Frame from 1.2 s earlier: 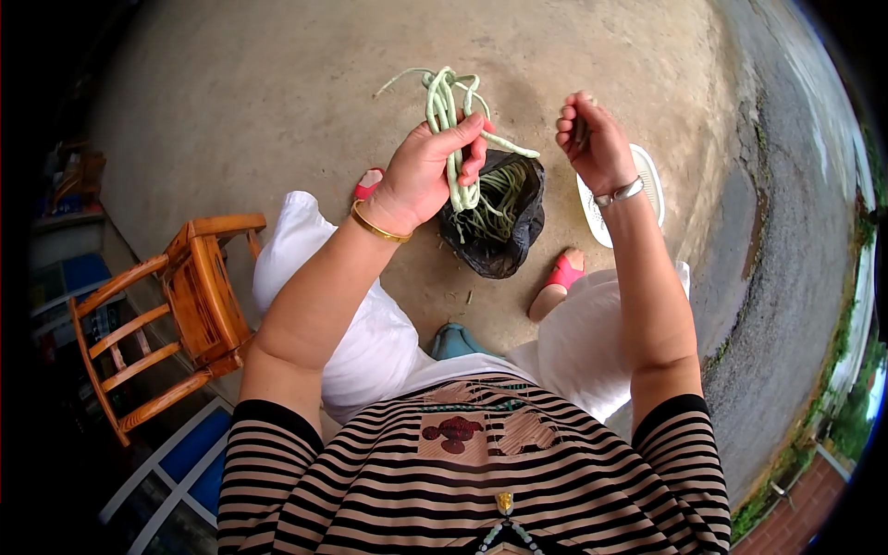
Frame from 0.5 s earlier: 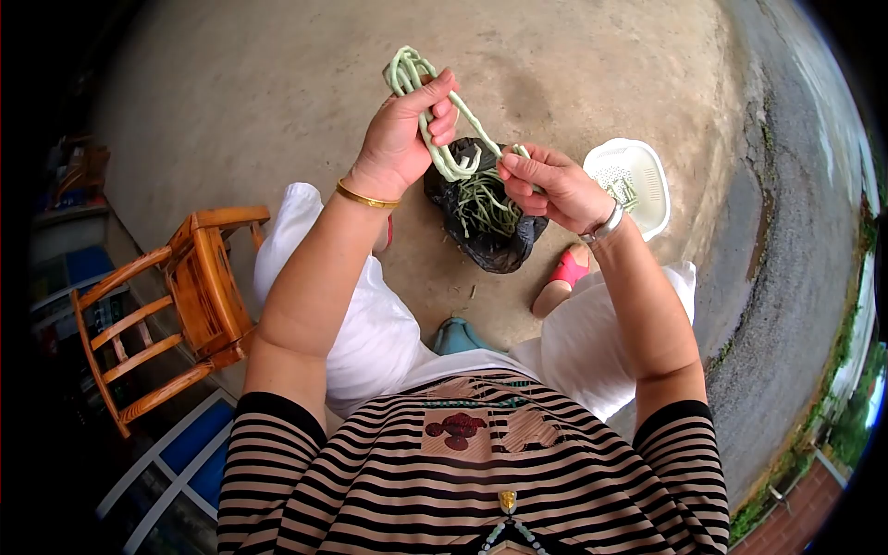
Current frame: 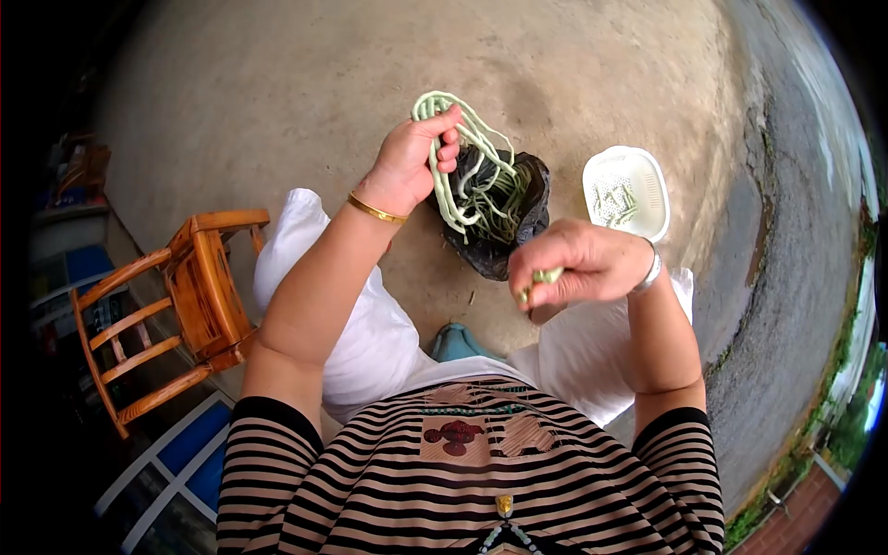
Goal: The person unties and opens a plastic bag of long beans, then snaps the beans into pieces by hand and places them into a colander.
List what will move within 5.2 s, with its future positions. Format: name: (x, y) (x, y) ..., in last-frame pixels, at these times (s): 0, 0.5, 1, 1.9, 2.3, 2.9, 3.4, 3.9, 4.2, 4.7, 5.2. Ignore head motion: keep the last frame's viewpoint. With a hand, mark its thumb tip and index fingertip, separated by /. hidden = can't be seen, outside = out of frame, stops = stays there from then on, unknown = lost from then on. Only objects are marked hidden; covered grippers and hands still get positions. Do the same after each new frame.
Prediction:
bunch of long green beans: (447, 155) (472, 130) (450, 132) (471, 156) (447, 146) (462, 138) (470, 159) (439, 145) (459, 133) (468, 147) (478, 112)
handful of snapped bean pieces: (538, 282) (547, 185) (544, 180) (531, 165) (521, 152) (536, 137) (527, 153) (526, 162) (528, 145) (529, 171) (533, 176)
left hand: (460, 106)/(457, 119) (497, 121)/(505, 132) (477, 107)/(488, 120) (502, 142)/(505, 155) (462, 107)/(474, 115) (492, 128)/(501, 140) (496, 138)/(503, 147) (455, 103)/(466, 114) (498, 141)/(499, 155) (503, 140)/(503, 149) (512, 140)/(513, 143)
right hand: (532, 306)/(526, 302) (534, 152)/(516, 169) (526, 166)/(521, 178) (511, 144)/(498, 151) (508, 150)/(497, 167) (526, 139)/(522, 146) (513, 146)/(515, 154) (513, 159)/(509, 171) (519, 149)/(526, 151) (512, 158)/(515, 170) (524, 144)/(520, 150)

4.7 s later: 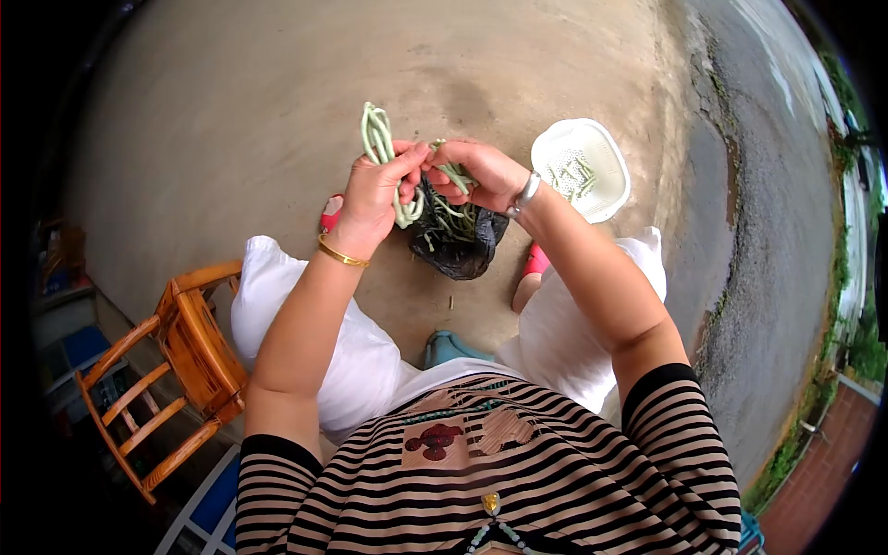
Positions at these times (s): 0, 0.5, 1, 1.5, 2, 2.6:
bunch of long green beans: (388, 161) (389, 126) (375, 166) (399, 243) (376, 214) (378, 174)
handful of snapped bean pieces: (451, 168) (459, 172) (607, 119) hidden hidden hidden
left hand: (420, 145)/(423, 154) (428, 143)/(430, 145) (398, 151)/(408, 149) (412, 280)/(418, 271) (381, 180)/(406, 192) (379, 135)/(401, 132)
right hand: (432, 160)/(437, 171) (443, 144)/(441, 151) (597, 102)/(596, 105) (544, 124)/(549, 115) (474, 194)/(468, 193) (418, 192)/(407, 198)

